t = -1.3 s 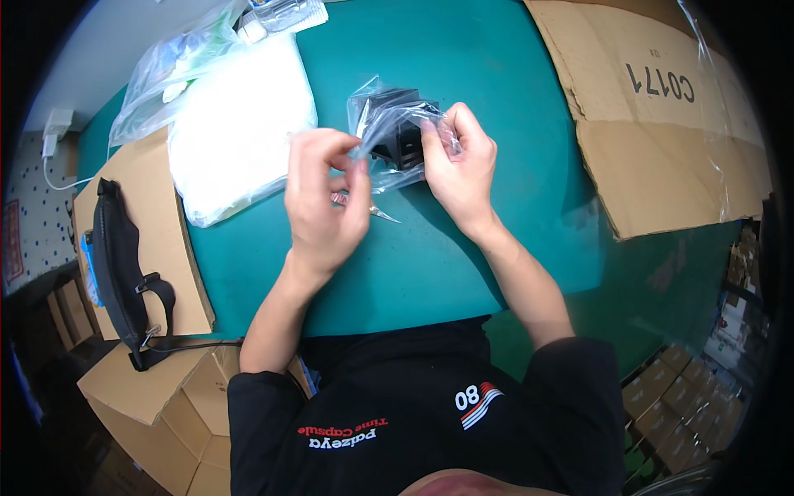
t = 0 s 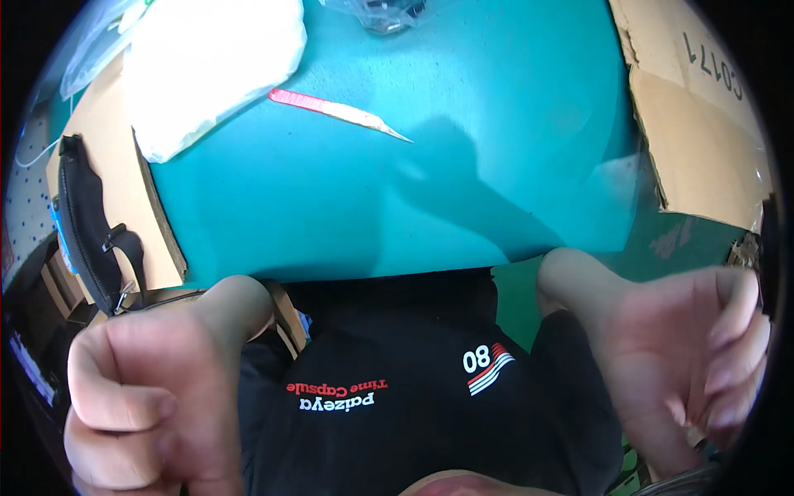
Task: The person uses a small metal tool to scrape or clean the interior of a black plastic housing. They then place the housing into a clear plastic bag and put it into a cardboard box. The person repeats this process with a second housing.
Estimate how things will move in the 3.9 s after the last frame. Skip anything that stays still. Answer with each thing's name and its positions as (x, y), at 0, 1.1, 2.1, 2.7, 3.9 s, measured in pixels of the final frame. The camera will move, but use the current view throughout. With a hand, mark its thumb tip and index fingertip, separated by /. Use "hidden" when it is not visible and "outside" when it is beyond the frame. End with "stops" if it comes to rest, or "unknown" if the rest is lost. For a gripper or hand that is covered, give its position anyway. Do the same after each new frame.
black-framed eyeglasses: hidden (380, 35) (367, 45) (371, 49) (387, 45)
left hand: outside/(167, 484) outside outside outside unknown

